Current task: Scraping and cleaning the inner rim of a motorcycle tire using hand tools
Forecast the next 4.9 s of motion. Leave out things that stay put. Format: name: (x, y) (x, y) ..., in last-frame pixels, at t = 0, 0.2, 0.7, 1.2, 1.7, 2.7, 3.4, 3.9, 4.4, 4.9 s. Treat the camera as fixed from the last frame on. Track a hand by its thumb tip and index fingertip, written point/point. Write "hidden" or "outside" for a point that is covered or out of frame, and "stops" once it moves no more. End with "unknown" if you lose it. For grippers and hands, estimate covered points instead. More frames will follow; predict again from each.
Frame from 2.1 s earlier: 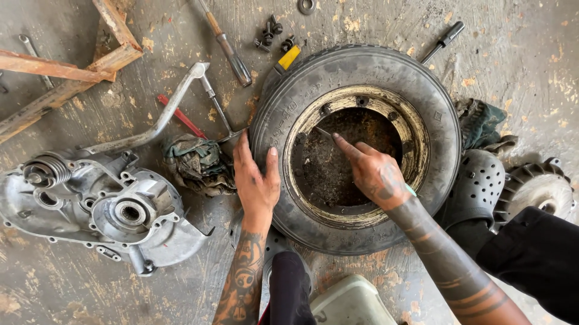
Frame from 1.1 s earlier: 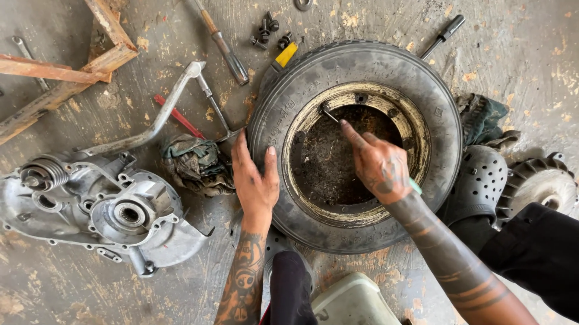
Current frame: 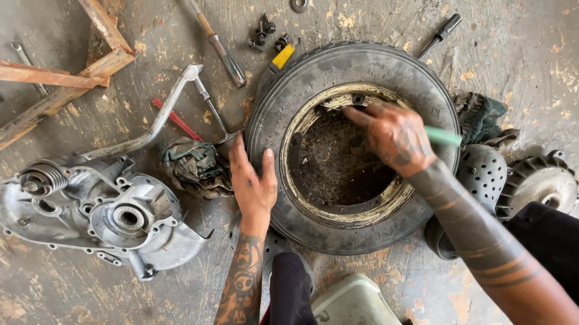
green-handled scraping knife: (391, 125) (391, 111) (407, 77) (400, 86) (407, 79) (412, 97) (369, 153) (372, 150) (364, 153) (364, 151)
right hand: (373, 113)/(350, 107) (364, 109)/(341, 110) (369, 93)/(347, 93) (365, 96)/(346, 100) (369, 93)/(352, 97) (373, 97)/(364, 101) (351, 146)/(347, 134) (351, 146)/(344, 128) (349, 149)/(340, 132) (352, 150)/(342, 133)

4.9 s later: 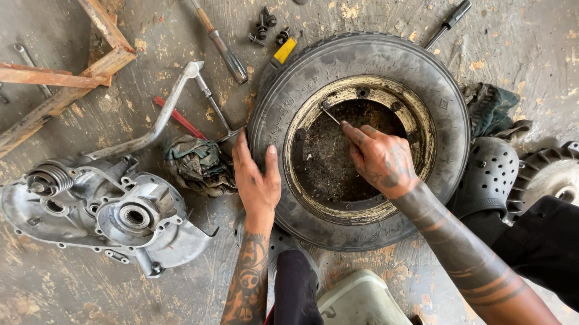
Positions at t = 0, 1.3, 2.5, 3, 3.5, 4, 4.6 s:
right hand: (354, 147)/(344, 129) (344, 150)/(337, 127) (335, 150)/(326, 126) (343, 144)/(332, 119) (340, 142)/(329, 120) (339, 147)/(328, 130) (336, 149)/(324, 133)

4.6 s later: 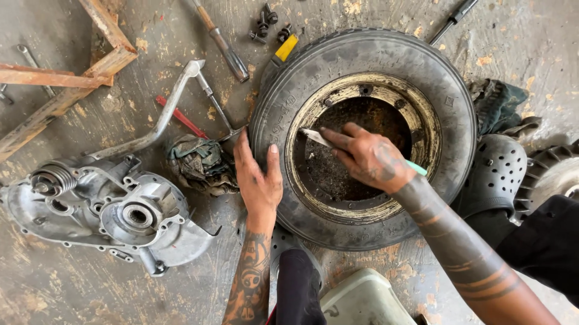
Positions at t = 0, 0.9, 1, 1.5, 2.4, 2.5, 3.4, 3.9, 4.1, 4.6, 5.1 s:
green-handled scraping knife: (364, 151) (364, 158) (364, 151) (361, 162) (363, 162) (362, 153) (366, 155) (362, 149) (363, 147) (361, 159) (364, 154)
right hand: (340, 146)/(327, 129) (336, 160)/(322, 147) (336, 157)/(323, 143) (333, 171)/(319, 156) (333, 165)/(318, 155) (335, 162)/(320, 148) (337, 163)/(325, 150) (331, 159)/(318, 149) (333, 158)/(323, 149) (333, 165)/(324, 157) (336, 163)/(319, 150)

